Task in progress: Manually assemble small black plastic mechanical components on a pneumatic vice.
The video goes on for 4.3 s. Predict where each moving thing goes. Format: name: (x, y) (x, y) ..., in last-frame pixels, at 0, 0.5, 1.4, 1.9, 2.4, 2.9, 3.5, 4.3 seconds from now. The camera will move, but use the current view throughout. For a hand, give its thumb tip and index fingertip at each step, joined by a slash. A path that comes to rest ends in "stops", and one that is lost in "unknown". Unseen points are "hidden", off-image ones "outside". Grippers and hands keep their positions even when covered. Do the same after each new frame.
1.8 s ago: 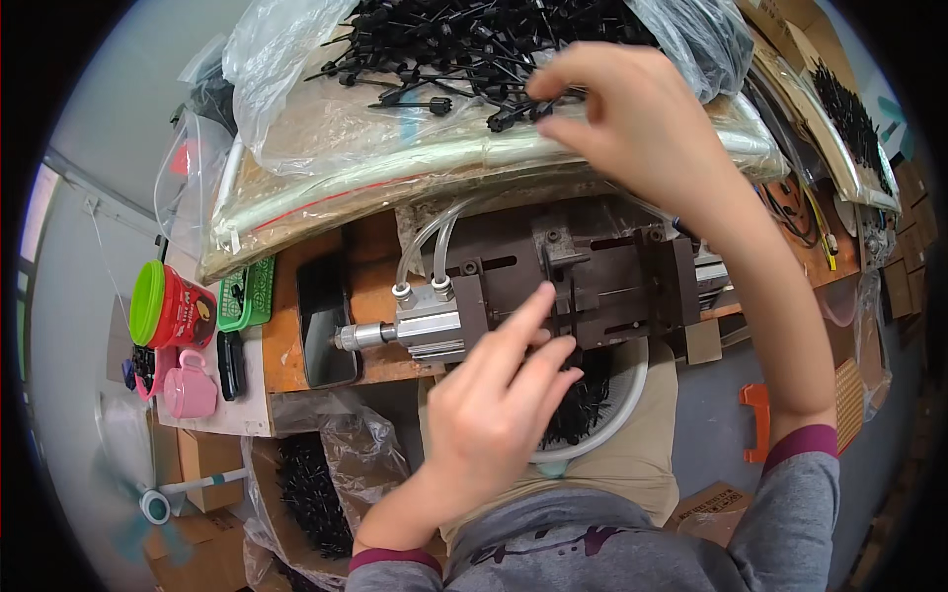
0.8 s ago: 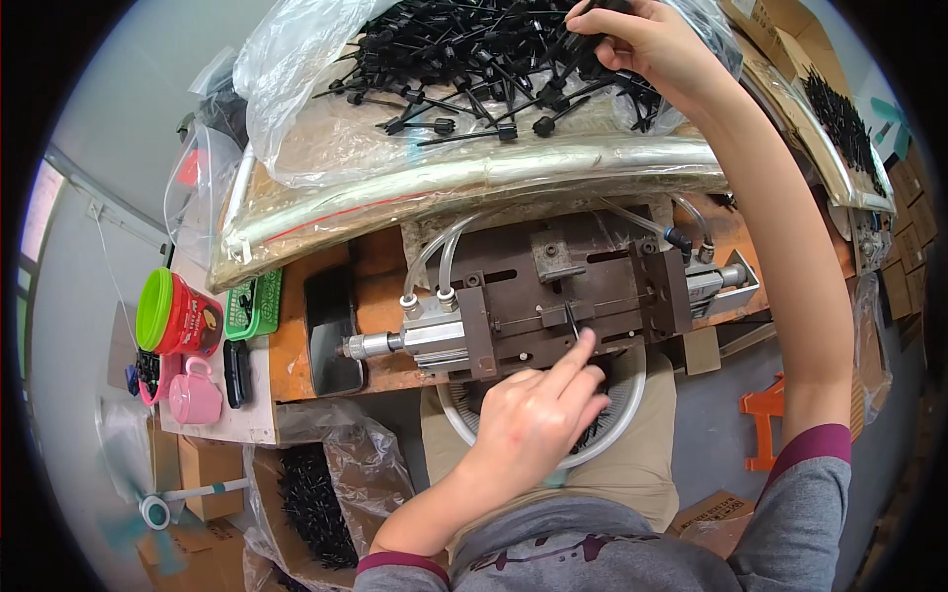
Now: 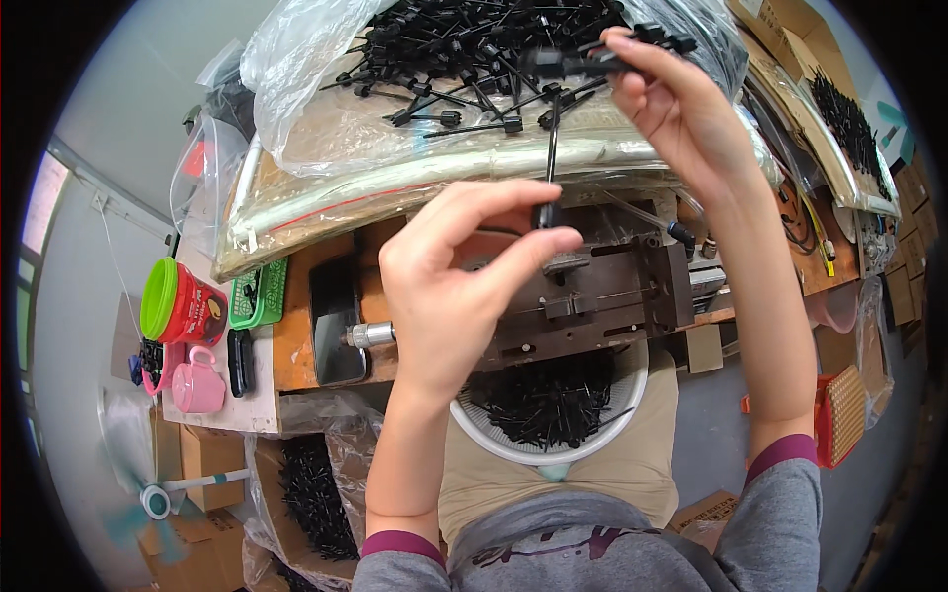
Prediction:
bunch of black plastic stems: (615, 56) (650, 193) (700, 299) (628, 379) (684, 353) (658, 332) (680, 356) (677, 355)
black plastic stem with cap: (551, 170) (572, 296) (571, 302) (575, 317) hidden hidden hidden hidden
black plastic stem with cap: hidden hidden hidden (597, 397) (570, 300) (575, 320) hidden hidden
black plastic stem with cap: hidden hidden hidden hidden hidden (624, 357) (571, 306) hidden
left hand: (551, 241)/(542, 192) (580, 373)/(580, 352) (579, 379)/(582, 354) (614, 400)/(613, 360) (579, 377)/(578, 353) (608, 424)/(621, 387) (585, 373)/(582, 349) (587, 399)/(588, 368)
right hand: (633, 44)/(607, 38) (654, 173)/(641, 159) (658, 285)/(658, 266) (627, 373)/(618, 334) (639, 343)/(652, 320) (617, 354)/(608, 342) (662, 342)/(657, 304) (662, 346)/(649, 303)

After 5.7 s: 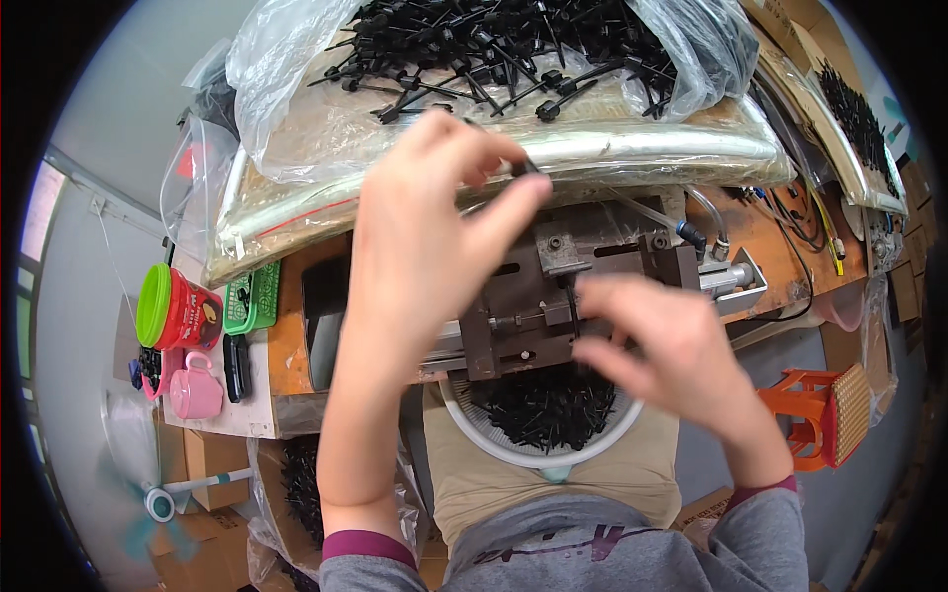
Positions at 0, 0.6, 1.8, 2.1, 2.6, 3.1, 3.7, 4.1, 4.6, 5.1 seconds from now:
black plastic stem with cap: (523, 169) (572, 291) hidden hidden hidden hidden hidden hidden hidden hidden
black plastic stem with cap: hidden (543, 107) (668, 309) (707, 339) (578, 304) (581, 326) hidden hidden hidden hidden
black plastic stem with cap: hidden hidden hidden hidden hidden hidden hidden (610, 412) (600, 398) (571, 297)
left hand: (526, 189)/(506, 162) (582, 380)/(581, 358) (585, 380)/(585, 354) (588, 376)/(584, 354) (576, 474)/(573, 452) (555, 449)/(553, 432) (549, 434)/(550, 402) (559, 453)/(558, 426) (587, 460)/(599, 434) (574, 380)/(579, 356)
right hand: (591, 347)/(597, 306) (576, 95)/(546, 86) (690, 329)/(656, 280) (703, 379)/(711, 326) (603, 390)/(599, 370) (610, 387)/(614, 371) (627, 390)/(623, 387) (620, 426)/(623, 420) (609, 414)/(611, 392) (628, 314)/(630, 308)

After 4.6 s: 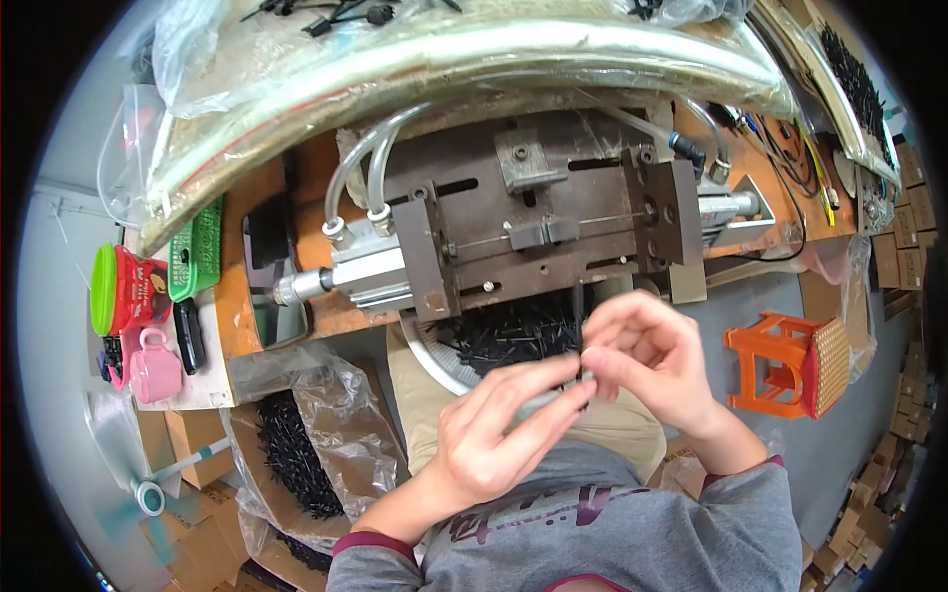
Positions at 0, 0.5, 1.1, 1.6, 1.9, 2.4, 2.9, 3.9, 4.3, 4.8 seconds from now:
black plastic stem with cap: (578, 337) (539, 220) hidden hidden hidden hidden hidden hidden hidden hidden
bunch of black plastic stems: hidden hidden outside (495, 0) outside (667, 125) (691, 242) (553, 270) (548, 244) hidden
black plastic stem with cap: hidden hidden (372, 19) outside outside (473, 91) (560, 220) hidden hidden hidden
left hand: (565, 409)/(579, 381) (546, 317)/(550, 288) (382, 29)/(363, 7) (397, 2)/outside outside (469, 232)/(463, 170) (573, 330)/(576, 285) (552, 370)/(549, 344) (527, 404)/(521, 387) (544, 370)/(543, 337)
right hand: (589, 357)/(590, 331) (613, 236)/(615, 228) outside (533, 5)/outside outside (640, 118)/(612, 106) (655, 251)/(611, 226) (596, 322)/(590, 294) (582, 308)/(575, 289) (598, 313)/(598, 311)

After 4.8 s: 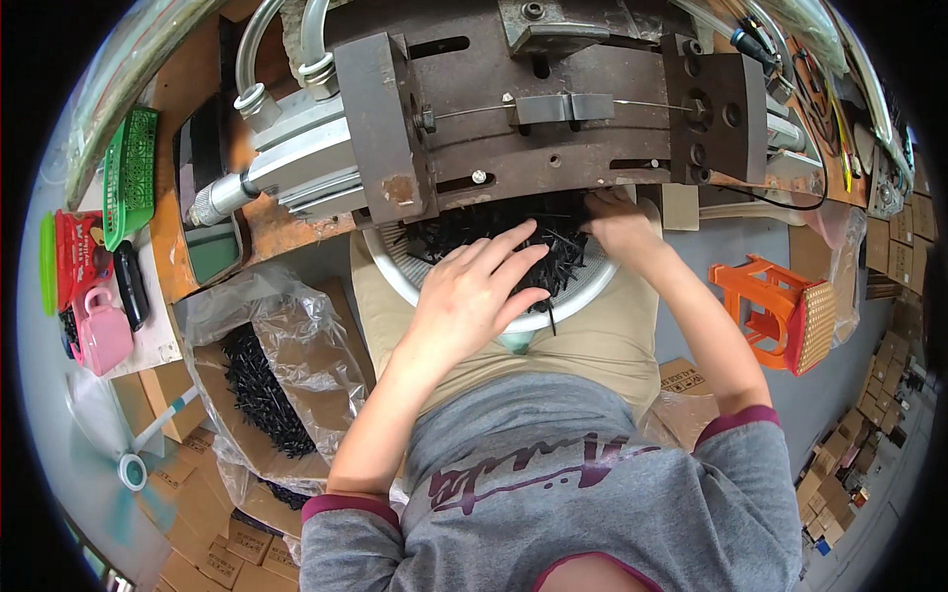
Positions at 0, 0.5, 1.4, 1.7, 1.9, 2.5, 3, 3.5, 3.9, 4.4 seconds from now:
black plastic stem with cap: hidden hidden (552, 54) (547, 93) (558, 91) hidden hidden hidden hidden hidden
black plastic stem with cap: hidden hidden hidden hidden hidden (713, 204) (771, 90) (554, 163) (560, 96) hidden
black plastic stem with cap: hidden hidden hidden hidden hidden (586, 83) (551, 101) hidden hidden hidden
left hand: (534, 292)/(534, 252) (517, 311)/(518, 275) (563, 228)/(570, 176) (570, 224)/(567, 190) (572, 229)/(571, 194) (596, 222)/(607, 128) (560, 232)/(567, 188) unknown
right hand: (590, 230)/(590, 227) (617, 263)/(614, 252) unknown

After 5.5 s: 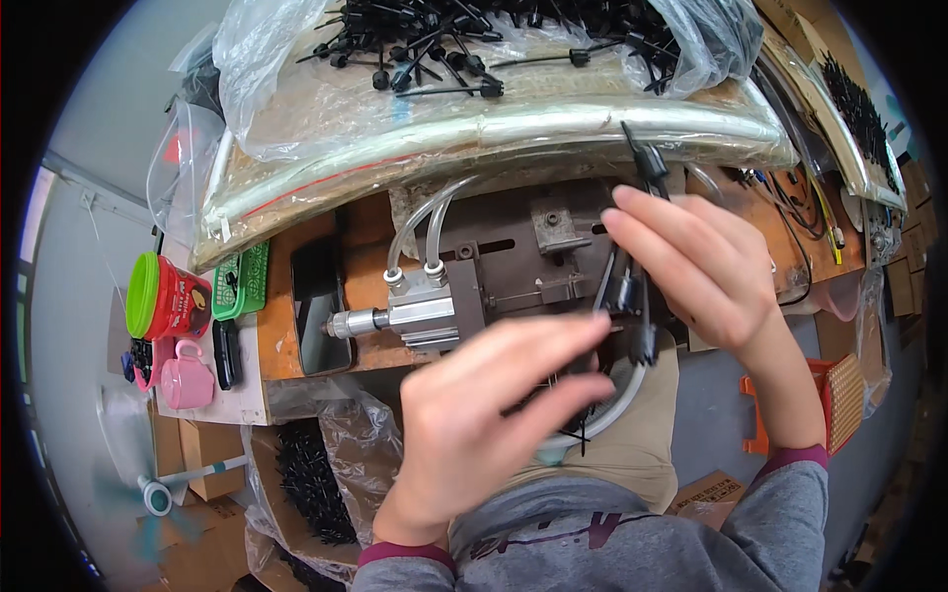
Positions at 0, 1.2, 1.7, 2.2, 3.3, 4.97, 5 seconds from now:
bunch of black plastic stems: (637, 259) (678, 319) (677, 312) (691, 280) (676, 328) hidden hidden
black plastic stem with cap: hidden (579, 283) (574, 274) (578, 305) hidden hidden hidden
left hand: (584, 373)/(594, 308) (579, 375)/(588, 350) (577, 358)/(579, 341) (611, 411)/(617, 375) (578, 382)/(573, 361) (582, 387)/(579, 359) (584, 383)/(580, 356)
right hand: (655, 259)/(635, 204) (661, 326)/(652, 286) (663, 330)/(663, 298) (659, 351)/(654, 303) (668, 331)/(654, 299) (507, 71)/(500, 59) (516, 67)/(511, 55)

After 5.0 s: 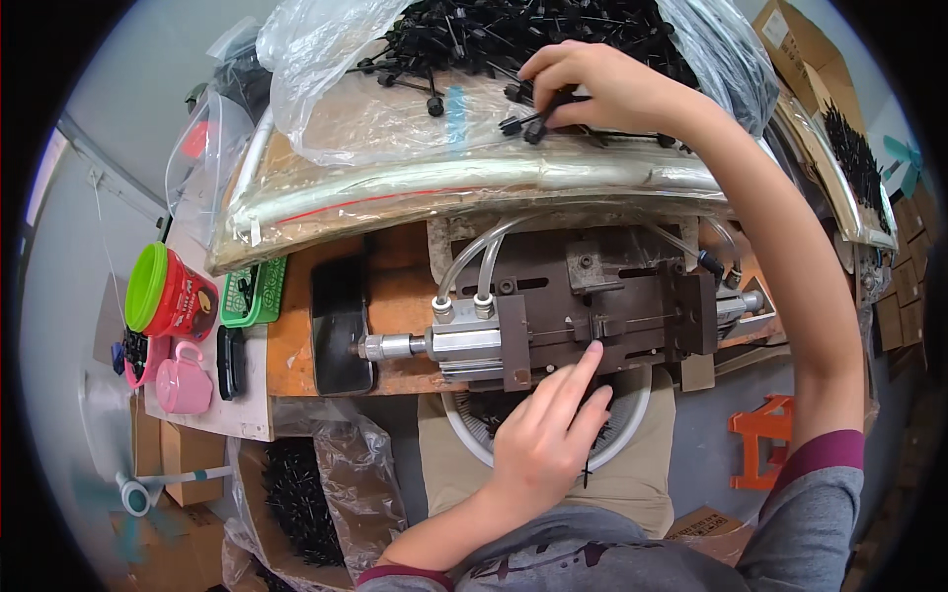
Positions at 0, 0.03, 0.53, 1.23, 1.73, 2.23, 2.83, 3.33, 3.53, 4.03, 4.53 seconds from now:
bunch of black plastic stems: (541, 118) (548, 119) (681, 201) (728, 317) (690, 331) (684, 328) (715, 340) (601, 343) (593, 320) (604, 339) hidden
black plastic stem with cap: hidden hidden hidden hidden hidden (652, 395) (596, 317) hidden hidden hidden hidden
black plastic stem with cap: hidden hidden hidden hidden hidden hidden hidden hidden (511, 79) (495, 147) (600, 323)
bunch of black plastic stems: hidden hidden hidden (629, 132) (629, 132) (629, 132) (629, 132) (629, 132) (629, 132) (629, 132) (588, 112)
left hand: (598, 418)/(599, 391) (599, 414)/(599, 388) (603, 397)/(601, 370) (602, 413)/(609, 385) (616, 418)/(637, 382) (620, 454)/(647, 426) (592, 393)/(602, 370) (545, 143)/(546, 116) (513, 97)/(514, 77) (530, 149)/(502, 143) (597, 421)/(606, 389)
right hand: (545, 117)/(540, 104) (555, 114)/(551, 102) (671, 202)/(666, 178) (690, 300)/(690, 268) (661, 354)/(657, 355) (657, 344)/(630, 326) (710, 386)/(716, 331) (617, 401)/(622, 385) (608, 393)/(605, 384) (623, 294)/(637, 264) (610, 119)/(586, 93)

